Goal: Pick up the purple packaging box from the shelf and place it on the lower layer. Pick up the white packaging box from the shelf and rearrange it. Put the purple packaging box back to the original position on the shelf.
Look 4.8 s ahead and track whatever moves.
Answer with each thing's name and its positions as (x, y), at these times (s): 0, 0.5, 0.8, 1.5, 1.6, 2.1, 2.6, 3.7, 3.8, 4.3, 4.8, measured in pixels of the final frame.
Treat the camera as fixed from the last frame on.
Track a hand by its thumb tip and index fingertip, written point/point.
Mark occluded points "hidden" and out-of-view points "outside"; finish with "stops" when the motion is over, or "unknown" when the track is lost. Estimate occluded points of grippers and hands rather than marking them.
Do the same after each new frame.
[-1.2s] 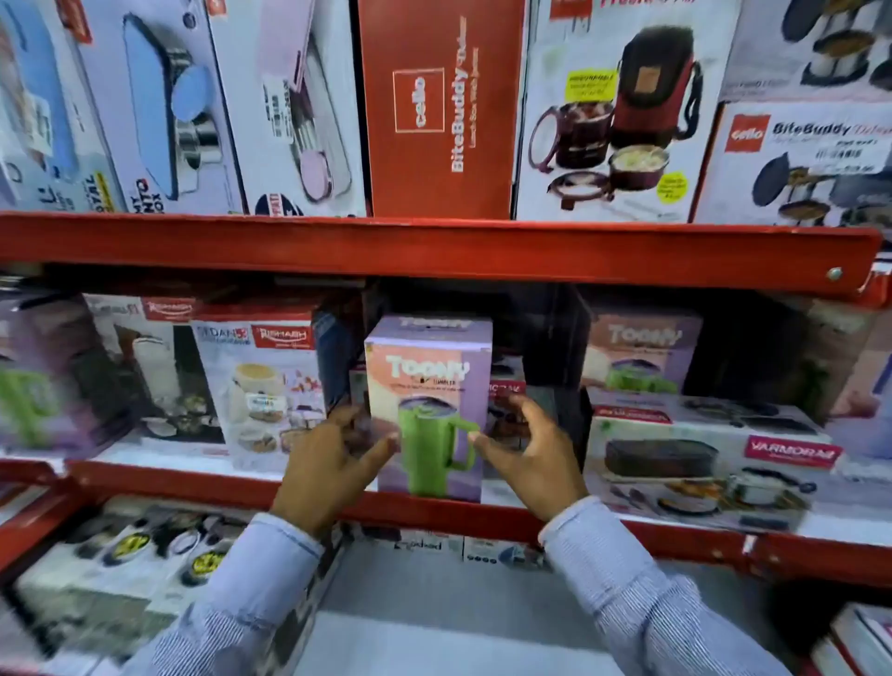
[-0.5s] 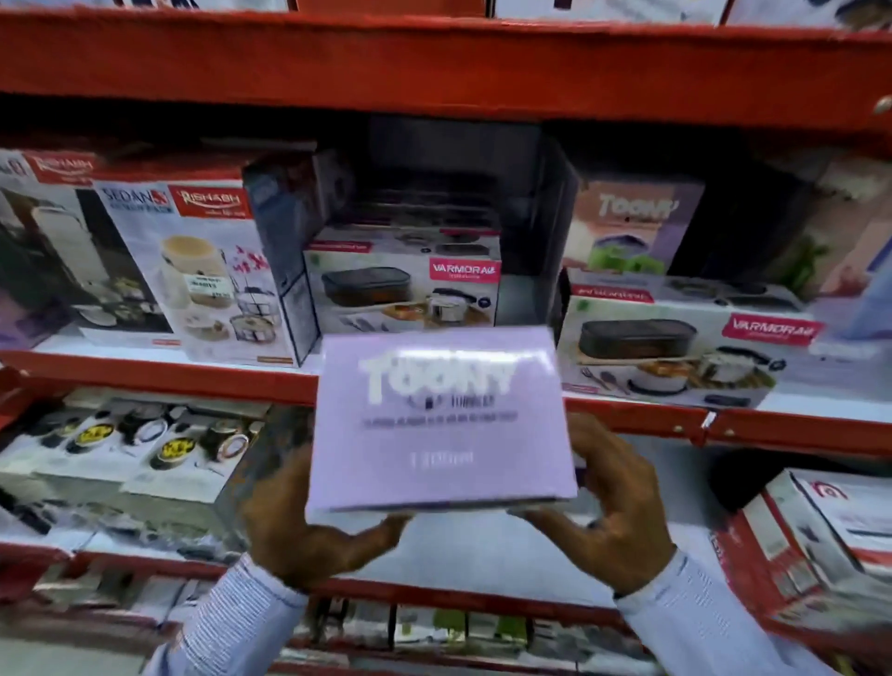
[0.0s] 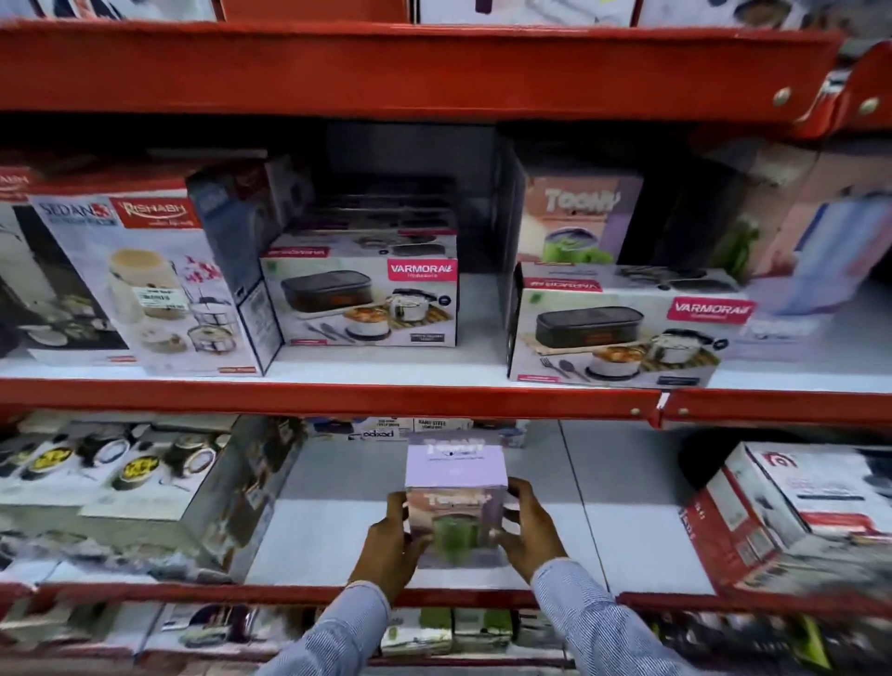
purple Toony tumbler box: (456, 505) (459, 500) (459, 500) (459, 500) (459, 500) (459, 500) (459, 500) (534, 438) (573, 386) (592, 292) (586, 296)
white Varmora lunch box package: (624, 326) (624, 326) (624, 326) (434, 303) (390, 302) (350, 323) stops
left hand: (430, 538)/(411, 499) (411, 450)/(420, 442) (525, 352)/(493, 302) (358, 336)/(308, 289) (317, 335)/(263, 285) (277, 351)/(234, 312) (273, 383)/(243, 353) (490, 494)/(455, 417) (526, 443)/(484, 366) (570, 309)/(539, 266) (564, 304)/(535, 278)
right hand: (494, 524)/(494, 487) (577, 458)/(584, 429) (695, 354)/(768, 323) (529, 346)/(558, 304) (482, 345)/(510, 302) (439, 360)/(454, 315) (493, 379)/(484, 338) (595, 489)/(596, 436) (637, 443)/(641, 389) (643, 306)/(652, 268) (638, 305)/(644, 273)

